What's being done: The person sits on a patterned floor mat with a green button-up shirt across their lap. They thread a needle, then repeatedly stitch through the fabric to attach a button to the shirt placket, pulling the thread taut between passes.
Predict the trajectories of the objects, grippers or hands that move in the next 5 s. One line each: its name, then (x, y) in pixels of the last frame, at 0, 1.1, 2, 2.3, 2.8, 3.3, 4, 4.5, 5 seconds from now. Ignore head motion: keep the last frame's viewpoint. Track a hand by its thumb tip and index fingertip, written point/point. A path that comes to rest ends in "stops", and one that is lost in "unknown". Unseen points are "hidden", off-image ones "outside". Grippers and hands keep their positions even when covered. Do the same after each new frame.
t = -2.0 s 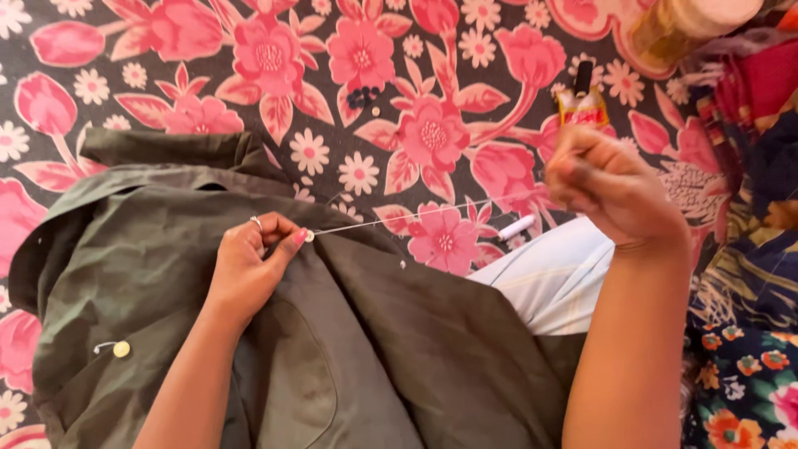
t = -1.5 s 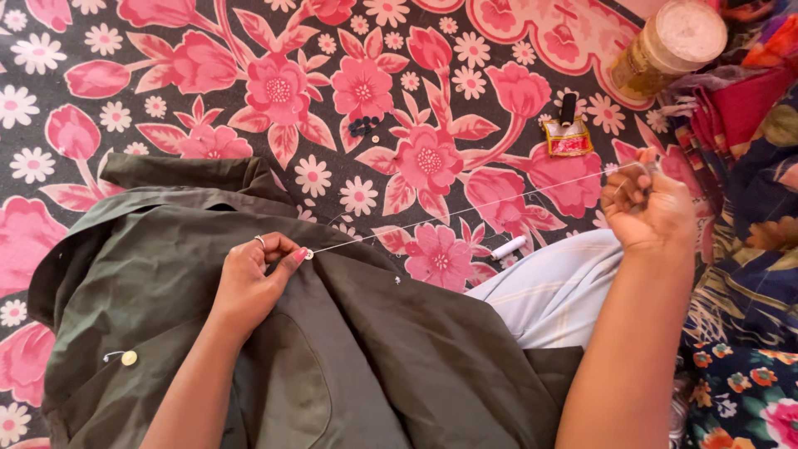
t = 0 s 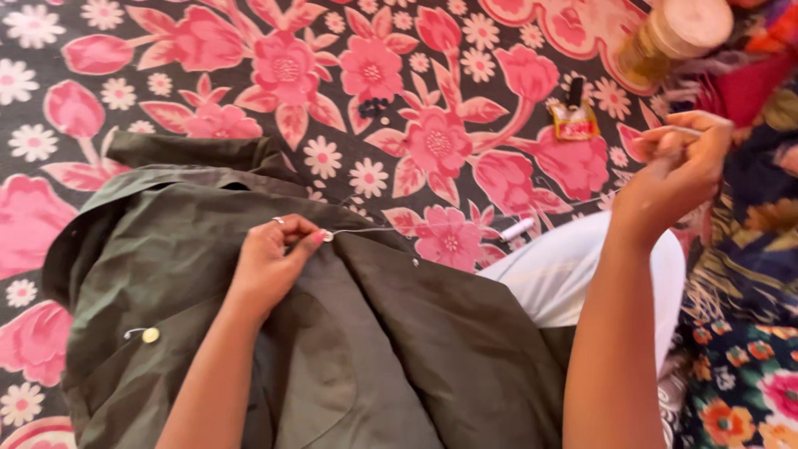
olive green shirt: (289, 309) (273, 312) (281, 311) (281, 306) (283, 302) (285, 304) (286, 312) (291, 318) (288, 308)
small cream button: (327, 236) (327, 239) (328, 240) (328, 236) (324, 229) (336, 235) (342, 245) (346, 251) (331, 230)
sewing needle with white thread: (680, 130) (337, 248) (337, 251) (336, 246) (333, 245) (325, 224) (338, 234) (356, 236) (504, 109)
left hand: (321, 237)/(319, 240) (321, 235)/(315, 238) (323, 246)/(316, 252) (322, 246)/(320, 244) (306, 241)/(313, 229) (309, 248)/(323, 231) (316, 248)/(328, 238) (328, 250)/(336, 243) (325, 227)/(319, 231)
right hand: (668, 127)/(670, 122) (345, 256)/(348, 259) (342, 256)/(347, 257) (342, 252)/(348, 253) (339, 259)/(336, 235) (338, 253)/(342, 244) (349, 234)/(347, 244) (362, 225)/(364, 231) (507, 105)/(507, 115)

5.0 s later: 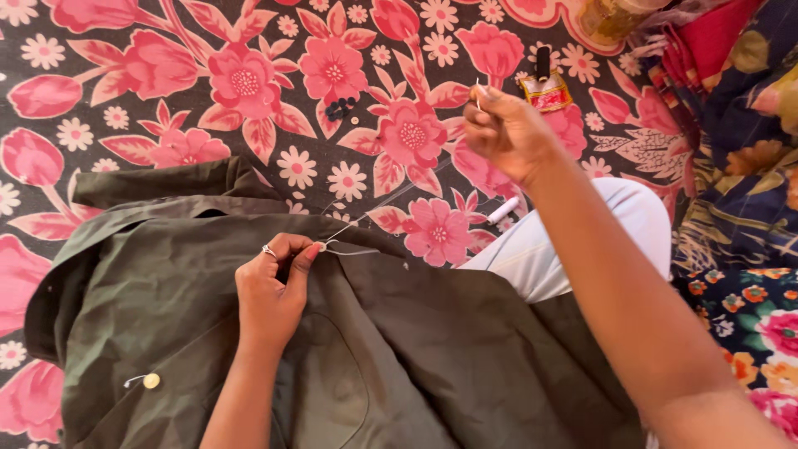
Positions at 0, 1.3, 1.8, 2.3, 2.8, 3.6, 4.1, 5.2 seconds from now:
sewing needle with white thread: (478, 95) (638, 95) (353, 205) (363, 194) (420, 145) (338, 243) (336, 246) (339, 251)
left hand: (314, 245)/(308, 249) (306, 240)/(299, 245) (311, 248)/(311, 249) (318, 250)/(314, 256) (319, 254)/(314, 257) (317, 250)/(311, 257) (317, 253)/(312, 260) (320, 259)/(321, 266)
right hand: (479, 90)/(481, 101) (627, 83)/(623, 95) (355, 211)/(360, 220) (359, 211)/(367, 218) (414, 165)/(415, 159) (368, 235)/(345, 236) (359, 249)/(335, 247) (344, 253)/(352, 233)

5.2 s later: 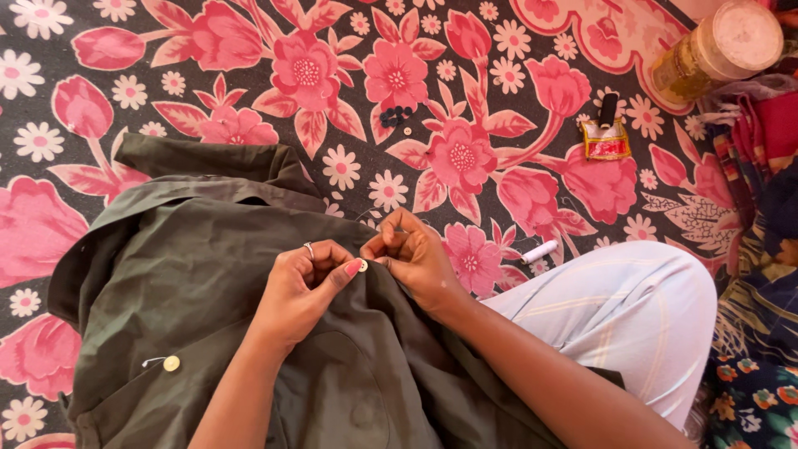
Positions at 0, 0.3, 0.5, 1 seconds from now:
sewing needle with white thread: (374, 261) (375, 259) (371, 253) (472, 212)
right hand: (378, 263)/(391, 245) (371, 264)/(401, 249) (381, 260)/(401, 247) (491, 220)/(460, 202)

